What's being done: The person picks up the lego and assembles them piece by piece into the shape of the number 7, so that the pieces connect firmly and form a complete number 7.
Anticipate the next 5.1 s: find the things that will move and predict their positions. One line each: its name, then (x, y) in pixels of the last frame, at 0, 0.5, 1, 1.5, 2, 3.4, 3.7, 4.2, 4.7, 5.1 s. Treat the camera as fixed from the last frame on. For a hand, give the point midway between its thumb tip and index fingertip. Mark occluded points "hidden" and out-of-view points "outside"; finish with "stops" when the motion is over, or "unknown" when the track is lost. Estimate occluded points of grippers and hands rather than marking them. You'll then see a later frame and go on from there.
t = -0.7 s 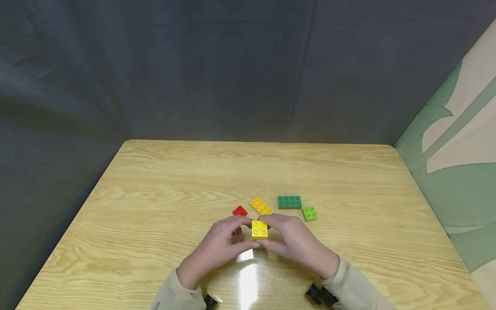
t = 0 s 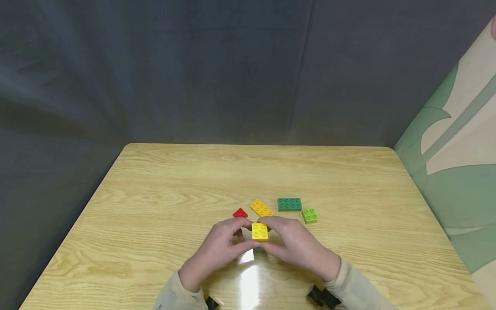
right hand: (261, 235) (270, 233) (278, 225) (276, 220) (273, 217) stops

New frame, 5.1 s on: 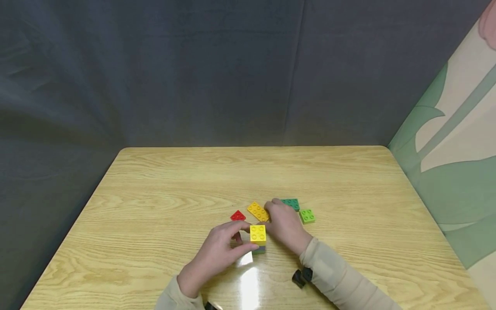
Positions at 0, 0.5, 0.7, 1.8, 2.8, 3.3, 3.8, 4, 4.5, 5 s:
long yellow 2x4 brick: (258, 212) (259, 213) (259, 212) (270, 210) (271, 214) (263, 223) (259, 229) (257, 230) (253, 232) (251, 232)
right hand: (268, 218) (270, 218) (270, 217) (281, 214) (282, 217) (275, 225) (270, 230) (268, 232) (263, 235) (263, 233)

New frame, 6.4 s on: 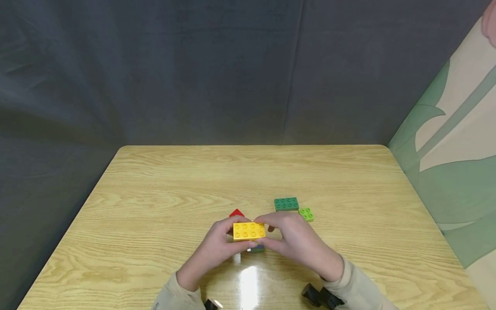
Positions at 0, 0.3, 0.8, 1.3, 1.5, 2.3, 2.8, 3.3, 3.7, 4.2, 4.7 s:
left hand: (261, 236) (261, 235) (260, 236) (251, 234) (245, 232) (239, 216) (240, 215) (242, 215) (240, 216) (240, 218) (243, 223)

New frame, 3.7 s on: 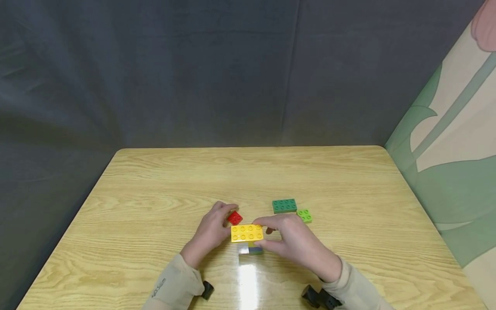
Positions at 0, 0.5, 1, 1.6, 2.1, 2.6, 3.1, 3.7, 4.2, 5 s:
small red 2x2 brick: (235, 218) (235, 219) (234, 221) (235, 222) (232, 224) (229, 227) (225, 230) (222, 233) stops
left hand: (239, 218) (238, 219) (242, 225) (243, 226) (242, 228) (240, 229) (238, 232) (237, 236) stops

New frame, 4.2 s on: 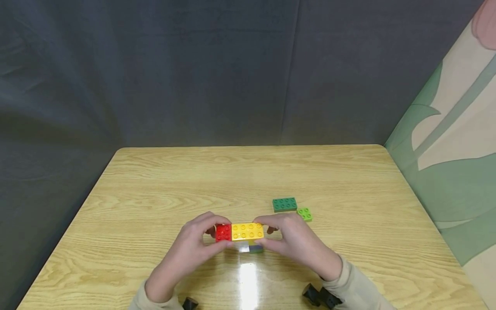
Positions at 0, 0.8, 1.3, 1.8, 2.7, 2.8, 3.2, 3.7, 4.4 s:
right hand: (259, 234) (259, 234) (258, 234) (260, 231) (284, 215) (286, 213) (291, 207) (293, 203) (293, 202)

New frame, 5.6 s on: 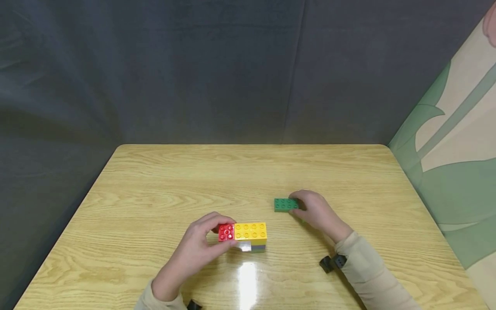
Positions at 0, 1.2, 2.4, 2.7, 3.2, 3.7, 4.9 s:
long dark green 2x4 brick: (286, 205) (285, 206) (272, 213) (269, 215) (260, 219) (251, 223) (239, 230)
right hand: (295, 205) (295, 207) (282, 213) (279, 214) (270, 219) (261, 224) (249, 230)

